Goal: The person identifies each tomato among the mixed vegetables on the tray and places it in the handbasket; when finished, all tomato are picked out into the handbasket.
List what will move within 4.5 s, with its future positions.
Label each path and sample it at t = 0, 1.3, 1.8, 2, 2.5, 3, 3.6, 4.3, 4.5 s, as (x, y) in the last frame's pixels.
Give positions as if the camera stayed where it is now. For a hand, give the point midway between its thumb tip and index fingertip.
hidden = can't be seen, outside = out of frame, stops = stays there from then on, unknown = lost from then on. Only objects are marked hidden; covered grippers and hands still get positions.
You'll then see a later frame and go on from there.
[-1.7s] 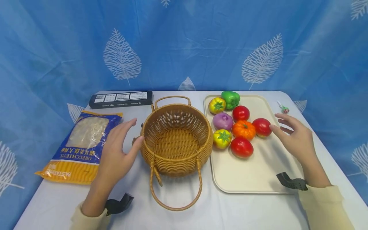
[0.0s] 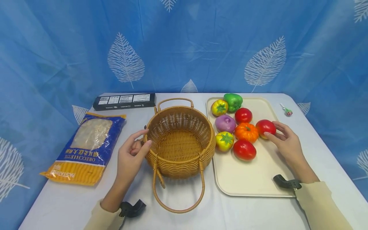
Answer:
red and yellow tomato: (266, 129) (266, 120) (250, 116) (243, 115) (224, 116) (207, 120) (201, 124) (188, 158) (188, 158)
right hand: (271, 126) (273, 119) (257, 116) (250, 115) (231, 117) (214, 121) (205, 127) (204, 130) (208, 129)

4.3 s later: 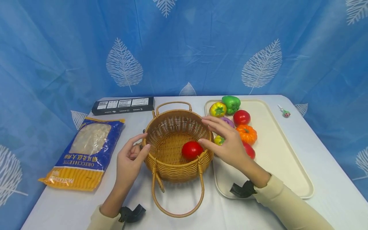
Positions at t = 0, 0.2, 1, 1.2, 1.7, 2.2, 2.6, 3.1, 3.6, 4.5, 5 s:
red and yellow tomato: (247, 151) (247, 151) (247, 151) (247, 151) (247, 151) (244, 151) (244, 151) (245, 152) (245, 150) (243, 143) (223, 135)
right hand: (202, 132) (206, 131) (243, 138) (251, 141) (253, 150) (248, 151) (248, 151) (249, 151) (250, 150) (249, 143) (231, 136)

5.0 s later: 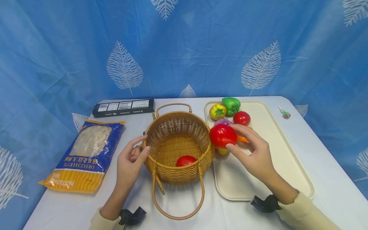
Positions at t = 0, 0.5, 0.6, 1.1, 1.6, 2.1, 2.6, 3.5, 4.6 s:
red and yellow tomato: (223, 136) (215, 131) (211, 130) (202, 129) (199, 130) (172, 149) stops
right hand: (231, 137) (221, 133) (218, 132) (208, 131) (205, 133) (213, 126) (247, 107) (248, 114) (252, 109)

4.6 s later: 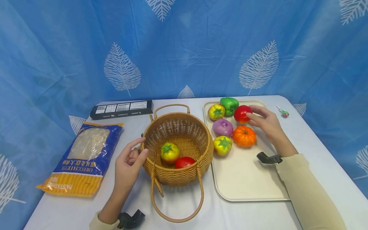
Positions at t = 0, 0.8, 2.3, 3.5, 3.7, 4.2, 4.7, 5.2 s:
red and yellow tomato: (243, 114) (240, 106) (202, 130) (174, 138) stops
right hand: (251, 109) (248, 102) (210, 127) (223, 133) (226, 138) (225, 142) (222, 146) (222, 147)

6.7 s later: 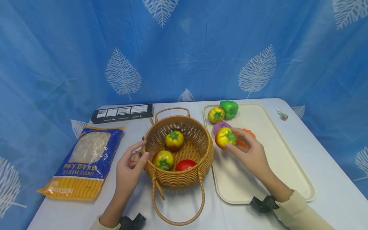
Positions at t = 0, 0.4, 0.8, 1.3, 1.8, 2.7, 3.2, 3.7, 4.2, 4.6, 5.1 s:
red and yellow tomato: (225, 138) (223, 134) (219, 131) (205, 131) (201, 133) (191, 146) stops
right hand: (230, 138) (229, 134) (226, 132) (212, 132) (208, 135) (218, 124) (222, 103) (219, 104) (216, 107) (214, 109) (212, 114)

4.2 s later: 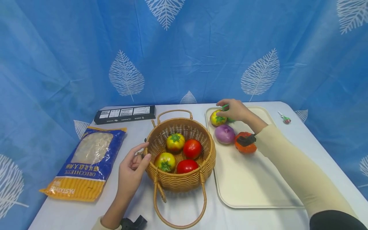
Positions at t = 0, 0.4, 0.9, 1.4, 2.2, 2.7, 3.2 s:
red and yellow tomato: (219, 118) (218, 118) (215, 118) (215, 114) (209, 108) (207, 116) (199, 129)
right hand: (218, 110) (216, 111) (214, 116) (214, 113) (209, 107) (209, 116) (199, 130)

